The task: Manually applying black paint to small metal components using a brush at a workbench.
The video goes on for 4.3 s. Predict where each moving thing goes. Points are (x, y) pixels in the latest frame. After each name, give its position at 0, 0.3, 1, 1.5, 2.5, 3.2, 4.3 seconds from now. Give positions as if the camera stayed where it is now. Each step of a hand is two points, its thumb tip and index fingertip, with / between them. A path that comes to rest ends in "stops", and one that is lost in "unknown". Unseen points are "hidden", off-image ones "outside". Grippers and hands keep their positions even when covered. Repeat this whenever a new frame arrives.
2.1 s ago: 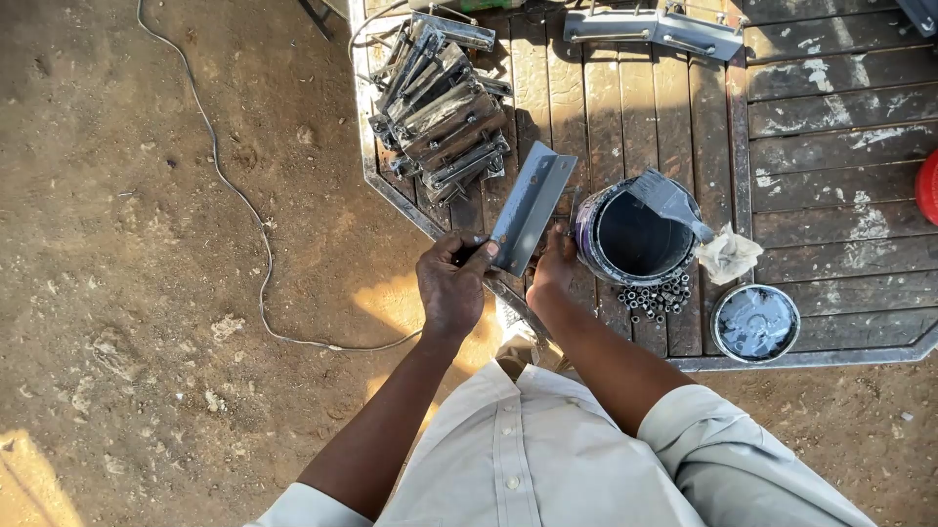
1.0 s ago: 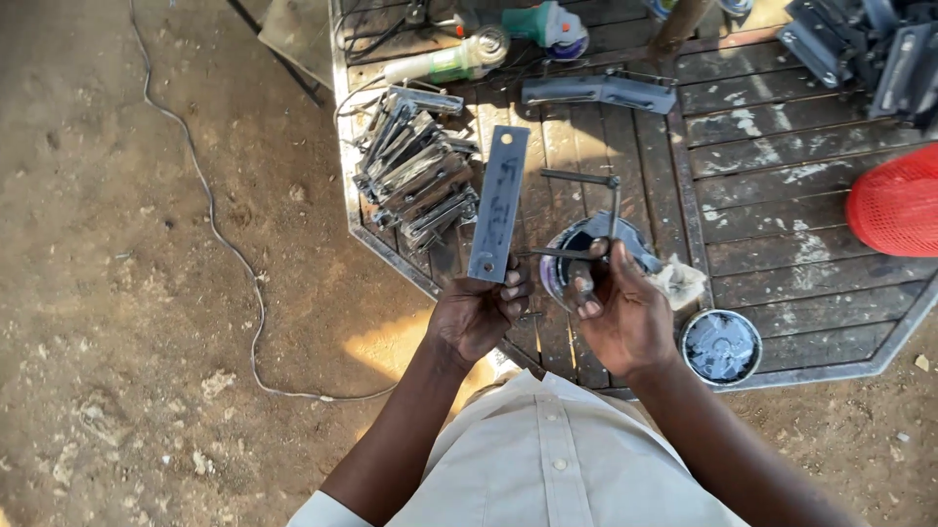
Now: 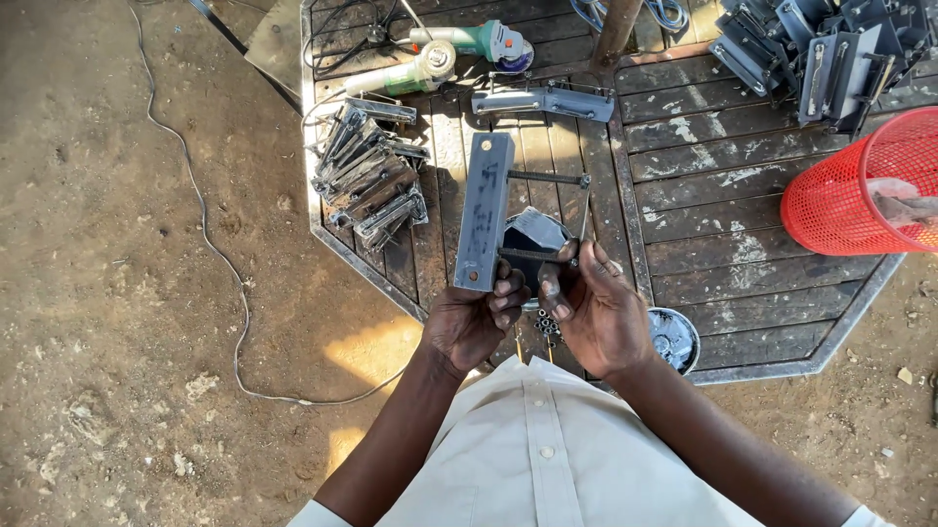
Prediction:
grey metal angle bracket: (482, 211) (485, 219) (488, 228) (514, 243) (536, 264) (493, 285) (467, 237)
metal strap with two bolts: (577, 220) (580, 234) (569, 250) (557, 260) (556, 255) (497, 278) hidden
left hand: (484, 289)/(503, 271) (491, 297)/(509, 277) (490, 307)/(509, 289) (505, 313)/(529, 301) (515, 307)/(513, 308) (476, 273)/(469, 279) (470, 247)/(469, 251)
right hand: (589, 249)/(564, 255) (592, 258)/(571, 267) (579, 275)/(573, 282) (561, 277)/(564, 274) (586, 275)/(577, 252) (516, 285)/(522, 289) (462, 283)/(460, 267)

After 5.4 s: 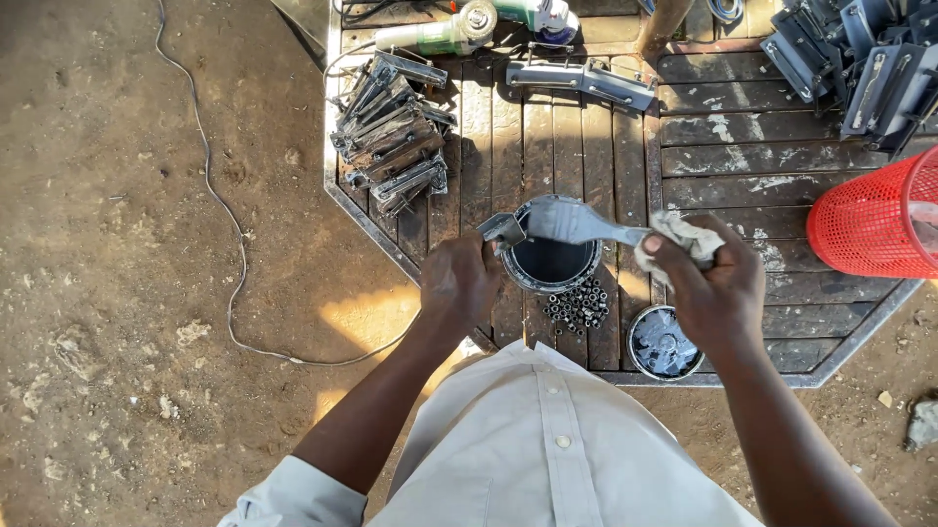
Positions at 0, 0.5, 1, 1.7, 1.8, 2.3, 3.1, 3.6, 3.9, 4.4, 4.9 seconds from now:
grey metal angle bracket: (500, 230) (492, 229) (482, 232) (482, 230) (483, 228) (475, 238) (489, 229) (505, 222) (515, 222) (506, 193) (483, 203)
paint brush: (583, 225) (595, 230) (563, 250) (566, 241) (575, 235) (537, 239) (560, 246) (583, 224) (603, 208) (611, 225) (591, 228)
crumpled white rag: (680, 242) (652, 243) (578, 239) (605, 258) (631, 248) (597, 239) (633, 243) (666, 230) (674, 225) (694, 241) (680, 248)
left hand: (488, 245)/(485, 259) (495, 246)/(492, 262) (485, 252)/(482, 261) (486, 253)/(480, 259) (487, 252)/(485, 258) (499, 255)/(498, 243) (491, 259)/(489, 249) (502, 259)/(496, 259) (498, 235)/(498, 243) (493, 175)/(496, 184) (450, 169)/(447, 178)
right hand: (646, 242)/(659, 248) (630, 242)/(645, 244) (567, 246)/(578, 235) (592, 261)/(603, 259) (608, 250)/(619, 251) (575, 241)/(586, 248) (599, 250)/(616, 249) (632, 227)/(645, 233) (648, 222)/(661, 228) (670, 232)/(683, 244) (652, 244)/(668, 244)

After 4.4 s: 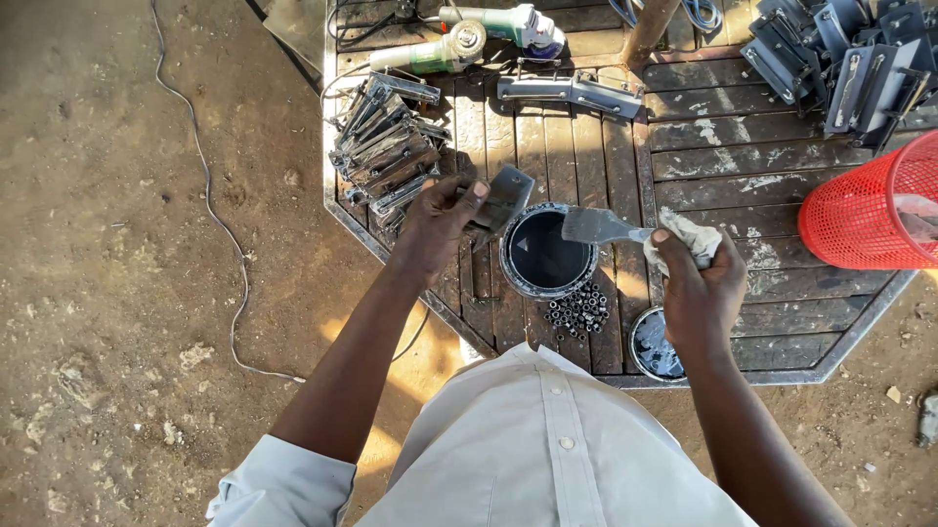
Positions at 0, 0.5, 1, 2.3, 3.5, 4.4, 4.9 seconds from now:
grey metal angle bracket: (501, 202) (479, 213) (504, 242) (527, 188) (519, 194) (525, 194) (529, 205)
metal strap with two bolts: (491, 215) (487, 221) (511, 250) (531, 196) (529, 199) (534, 201) (539, 211)
paint brush: (604, 228) (585, 231) (599, 207) (590, 213) (617, 189) (589, 200) (611, 175)
crumpled white rag: (684, 240) (671, 247) (708, 213) (652, 274) (688, 257) (665, 241) (712, 196)
left hand: (488, 185)/(491, 193) (446, 181)/(444, 190) (506, 199)/(501, 200) (516, 134)/(507, 150) (500, 137)/(501, 148) (525, 134)/(519, 136) (541, 150)/(530, 165)
right hand: (660, 233)/(674, 244) (644, 244)/(659, 244) (673, 215)/(693, 204) (636, 263)/(655, 281) (676, 247)/(677, 245) (651, 234)/(657, 235) (691, 195)/(699, 190)

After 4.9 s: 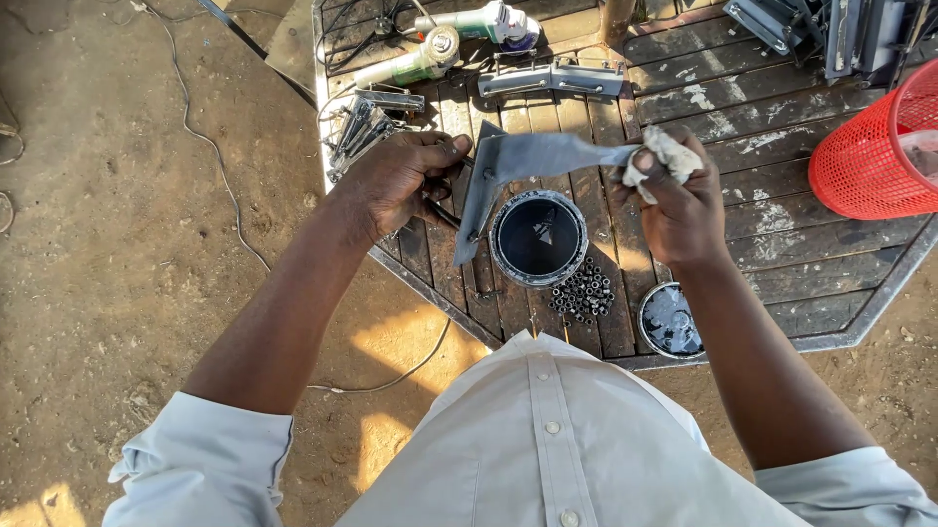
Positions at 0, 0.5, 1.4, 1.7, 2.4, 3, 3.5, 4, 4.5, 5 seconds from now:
grey metal angle bracket: (478, 193) (472, 206) (480, 195) (486, 181) (463, 139) (450, 130) (449, 124) (450, 138) (450, 223) (438, 261)
metal strap with two bolts: (488, 198) (481, 213) (492, 204) (496, 188) (482, 141) (467, 131) (464, 129) (460, 158) (464, 260) (395, 245)
paint brush: (561, 154) (529, 190) (568, 157) (553, 167) (555, 145) (524, 240) (536, 234) (574, 196) (550, 208) (547, 225)
crumpled white rag: (663, 160) (642, 183) (643, 194) (622, 215) (639, 222) (585, 292) (608, 268) (665, 230) (661, 172) (635, 204)
left hand: (477, 139)/(475, 154) (477, 154)/(468, 172) (483, 139)/(473, 158) (481, 122)/(476, 144) (442, 78)/(447, 98) (430, 74)/(433, 88) (423, 68)/(425, 89) (411, 106)/(438, 104) (410, 223)/(428, 220) (384, 254)/(406, 231)
right hand: (642, 162)/(649, 156) (609, 186)/(628, 180) (631, 193)/(627, 189) (608, 210)/(603, 200) (613, 214)/(648, 226) (562, 284)/(586, 283) (585, 267)/(609, 269) (649, 230)/(651, 216) (653, 182)/(642, 176) (630, 212)/(621, 203)

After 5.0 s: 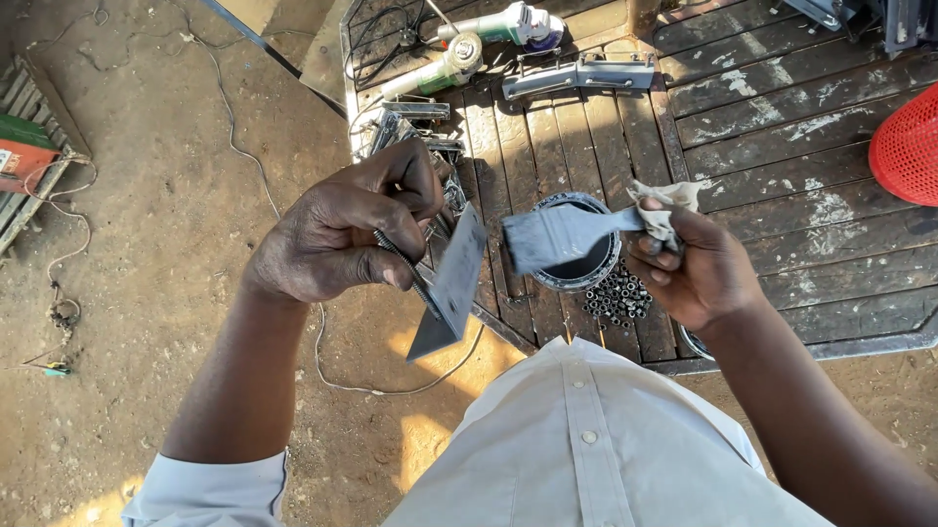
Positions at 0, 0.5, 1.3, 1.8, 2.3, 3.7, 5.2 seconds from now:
grey metal angle bracket: (453, 284) (451, 290) (441, 236) (475, 238) (480, 241) (429, 250) (345, 269)
metal strap with two bolts: (410, 271) (407, 281) (406, 257) (426, 238) (436, 248) hidden (324, 276)
metal strap with two bolts: (497, 277) (497, 277) hidden hidden hidden hidden (430, 217)
paint brush: (572, 233) (557, 199) (574, 309) (549, 144) (525, 150) (565, 212) (558, 213)
crumpled white rag: (664, 208) (680, 187) (757, 385) (677, 156) (632, 150) (612, 237) (606, 244)
left hand: (400, 280)/(421, 256) (396, 300)/(418, 267) (412, 290)/(411, 258) (488, 287)/(456, 282) (483, 290)/(457, 294) (446, 268)/(432, 271) (348, 288)/(343, 304)
right hand: (659, 217)/(649, 208) (650, 184)/(661, 196) (755, 349)/(722, 320) (666, 157)/(655, 150) (640, 138)/(615, 143) (602, 230)/(634, 228) (467, 244)/(466, 234)

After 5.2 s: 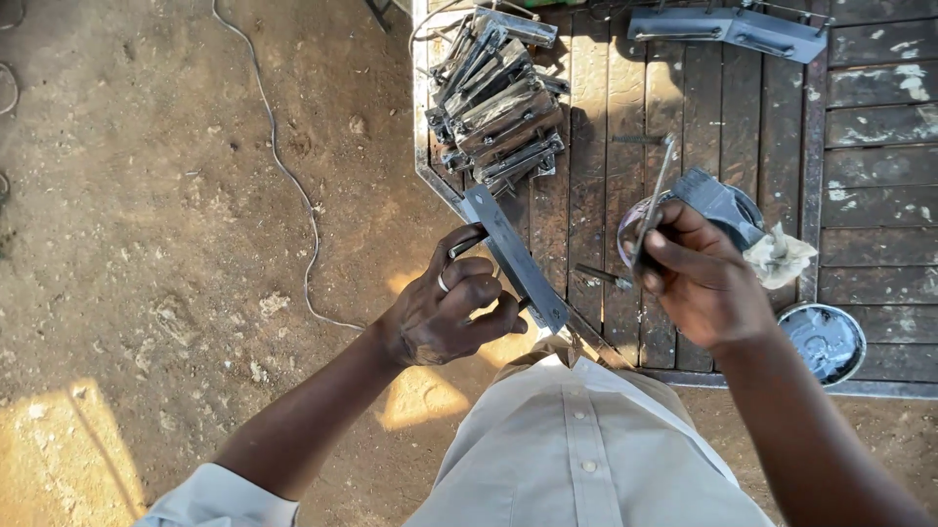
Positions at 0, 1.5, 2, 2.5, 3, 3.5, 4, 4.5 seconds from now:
grey metal angle bracket: (516, 259) (606, 299) (621, 298) (636, 305) (654, 324) (642, 296) (718, 308) (775, 330)
metal strap with two bolts: (484, 263) (563, 302) (575, 301) (591, 311) (607, 317) (622, 293) (724, 289) (800, 306)
metal strap with two bolts: (654, 209) (658, 275) (643, 276) (647, 305) (664, 323) (676, 293) (686, 306) (736, 324)
left hand: (516, 286)/(510, 307) (612, 335)/(595, 357) (621, 332)/(607, 358) (635, 344)/(624, 360) (664, 368)/(647, 387) (632, 423)/(624, 361) (636, 294)/(666, 274) (675, 310)/(692, 322)
right hand: (652, 241)/(652, 227) (685, 303)/(663, 294) (666, 297)/(663, 260) (660, 317)/(624, 278) (660, 326)/(635, 307) (697, 298)/(674, 298) (756, 309)/(738, 316) (765, 338)/(720, 332)

